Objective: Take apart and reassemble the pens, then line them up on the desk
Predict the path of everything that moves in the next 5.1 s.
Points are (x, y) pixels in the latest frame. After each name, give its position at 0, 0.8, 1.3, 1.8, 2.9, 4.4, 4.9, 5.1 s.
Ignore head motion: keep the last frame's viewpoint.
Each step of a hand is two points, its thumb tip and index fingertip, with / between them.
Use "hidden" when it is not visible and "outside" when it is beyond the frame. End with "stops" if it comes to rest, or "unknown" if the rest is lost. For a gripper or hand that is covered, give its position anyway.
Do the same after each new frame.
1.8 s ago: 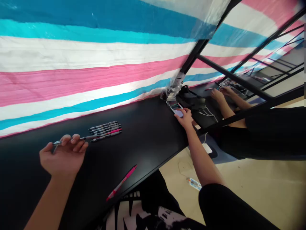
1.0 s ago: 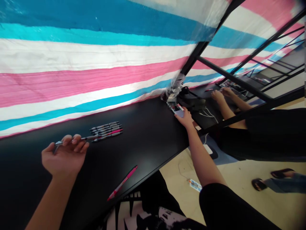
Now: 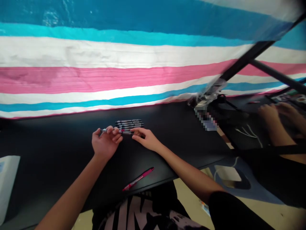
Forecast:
black gel pen: (118, 132) (122, 135) (126, 136) (129, 134) stops
pink gel pen: (139, 179) (139, 179) (139, 179) (139, 179) (135, 171) (130, 152) stops
pink pen grip section: (148, 172) (148, 172) (148, 172) (148, 172) (145, 171) (137, 150) (140, 149) (138, 152)
left hand: (102, 127)/(108, 133) (111, 131)/(113, 137) (112, 133)/(118, 134) (119, 136)/(120, 136) (131, 171)/(134, 171) (130, 152)/(129, 160) (131, 153)/(133, 155) (131, 154)/(134, 153)
right hand: (132, 137)/(129, 132) (134, 137)/(134, 137) (139, 138)/(139, 137) (140, 134)/(138, 134) (210, 127)/(217, 128) (137, 152)/(139, 150) (138, 152)/(139, 145) (138, 148)/(138, 151)

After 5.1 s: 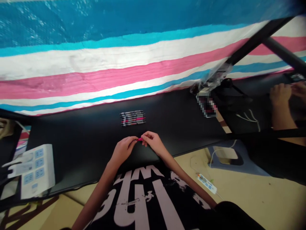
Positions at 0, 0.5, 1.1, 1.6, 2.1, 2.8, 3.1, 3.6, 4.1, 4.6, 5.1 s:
pink gel pen: (136, 140) (135, 141) (130, 141) (132, 142) (131, 144) (133, 146) (133, 145) stops
pink pen grip section: (141, 139) (143, 136) (152, 132) (151, 136) stops
left hand: (136, 141)/(138, 140) (134, 142)/(136, 142) (130, 142)/(132, 142) (133, 143)/(134, 144) (131, 144)/(133, 146) (132, 146)/(133, 146) (133, 146)/(134, 146) stops
right hand: (141, 136)/(142, 138) (146, 135)/(147, 133) (152, 129)/(150, 130) (144, 136)/(144, 136) (149, 137)/(149, 135) (149, 140)/(149, 138) (149, 139)/(148, 137) (149, 139)/(149, 137) (149, 141)/(150, 139) (148, 140)/(149, 138) (146, 140)/(147, 138)

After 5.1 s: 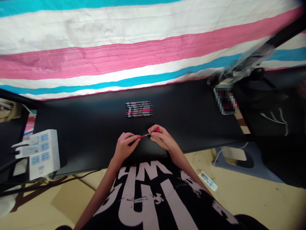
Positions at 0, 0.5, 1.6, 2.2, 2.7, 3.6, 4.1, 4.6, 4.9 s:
pink gel pen: (139, 137) (139, 136) (138, 135) (139, 135) (139, 136) (137, 133) (127, 136) (128, 129) (131, 127)
pink pen grip section: (157, 130) (157, 131) (155, 128) (151, 130) (150, 132) (149, 132) (152, 127) (154, 125) (155, 124)
left hand: (139, 138)/(141, 137) (138, 138)/(140, 137) (137, 136)/(139, 135) (138, 137)/(140, 136) (139, 137)/(139, 137) (134, 134)/(138, 131) (132, 133)/(132, 132) (132, 127)/(135, 125) (135, 126)/(136, 125)
right hand: (151, 133)/(153, 131) (149, 133)/(151, 131) (162, 122)/(155, 126) (153, 127)/(149, 128) (149, 132)/(146, 132) (149, 131)/(146, 130) (153, 129)/(153, 125) (157, 124)/(154, 123) (156, 126)/(156, 122)

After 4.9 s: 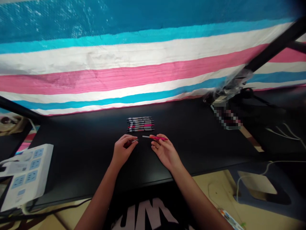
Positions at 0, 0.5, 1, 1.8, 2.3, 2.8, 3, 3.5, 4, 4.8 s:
pink gel pen: (132, 142) (139, 143) (144, 146) (143, 148) (143, 146) (142, 145) (142, 147) (143, 148) (143, 149) (140, 147)
pink pen grip section: (158, 138) (154, 141) (152, 145) (149, 146) (149, 145) (149, 144) (148, 147) stops
left hand: (136, 141)/(137, 139) (138, 142)/(140, 141) (143, 147)/(145, 145) (142, 148)/(145, 147) (142, 148)/(145, 146) (141, 147)/(143, 145) (142, 148)/(144, 147) (143, 148)/(145, 147) (144, 150)/(145, 149) (124, 141)/(129, 148)
right hand: (158, 140)/(158, 136) (155, 141)/(153, 139) (148, 146)/(146, 144) (153, 146)/(152, 148) (155, 145)/(154, 144) (154, 146)/(153, 140) (153, 145)/(153, 148) (153, 145)/(153, 151) (153, 146)/(155, 154) (150, 148)/(150, 151)

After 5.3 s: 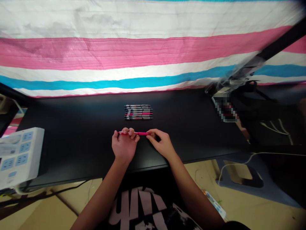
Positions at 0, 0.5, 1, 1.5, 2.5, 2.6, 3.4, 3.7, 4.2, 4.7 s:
black gel pen: (139, 119) (139, 119) (139, 119) (139, 119) (139, 119) (139, 119) (139, 119) (139, 119) (139, 120) (142, 133)
pink gel pen: (135, 134) (136, 133) (136, 133) (137, 133) (133, 136) (137, 131) (138, 121) (138, 121) (139, 122) (142, 136)
pink pen grip section: (143, 134) (143, 133) (144, 133) (144, 133) (143, 136) (145, 132) (146, 120) (146, 120) (146, 121) (150, 134)
bunch of black and pink pens: (138, 111) (138, 111) (138, 111) (138, 111) (138, 111) (138, 111) (138, 111) (138, 111) (138, 112) (141, 124)
left hand: (118, 129)/(124, 135) (120, 130)/(124, 135) (120, 129)/(124, 134) (121, 129)/(125, 135) (117, 129)/(121, 134) (121, 128)/(121, 129) (125, 122)/(126, 121) (117, 110)/(121, 104) (123, 104)/(130, 99) (124, 119)/(133, 114)
right hand: (147, 136)/(146, 135) (147, 135)/(146, 134) (148, 135)/(147, 134) (149, 134)/(147, 134) (148, 137)/(145, 138) (149, 132)/(147, 132) (151, 120)/(151, 121) (156, 102)/(152, 101) (156, 97)/(146, 97) (166, 108)/(152, 108)

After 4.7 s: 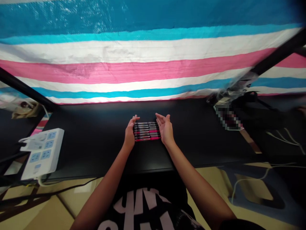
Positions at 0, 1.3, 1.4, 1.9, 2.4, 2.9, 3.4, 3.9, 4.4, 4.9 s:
black gel pen: (147, 137) (150, 157) stops
pink gel pen: (147, 139) (150, 160) stops
pink pen grip section: (155, 139) (158, 159) stops
bunch of black and pink pens: (146, 129) (149, 147) stops
left hand: (132, 123)/(140, 119) (137, 143)/(142, 139) (138, 143)/(143, 139) (134, 142)/(139, 140) (145, 106)/(146, 105) (151, 109)/(153, 107) (156, 115)/(155, 100) (148, 107)/(153, 105) stops
right hand: (170, 114)/(157, 114) (166, 138)/(155, 134) (167, 138)/(156, 134) (173, 134)/(162, 132) (141, 112)/(140, 115) (143, 113)/(142, 114) (146, 113)/(144, 103) (146, 107)/(140, 104) (142, 109)/(139, 104) (143, 110)/(139, 105)

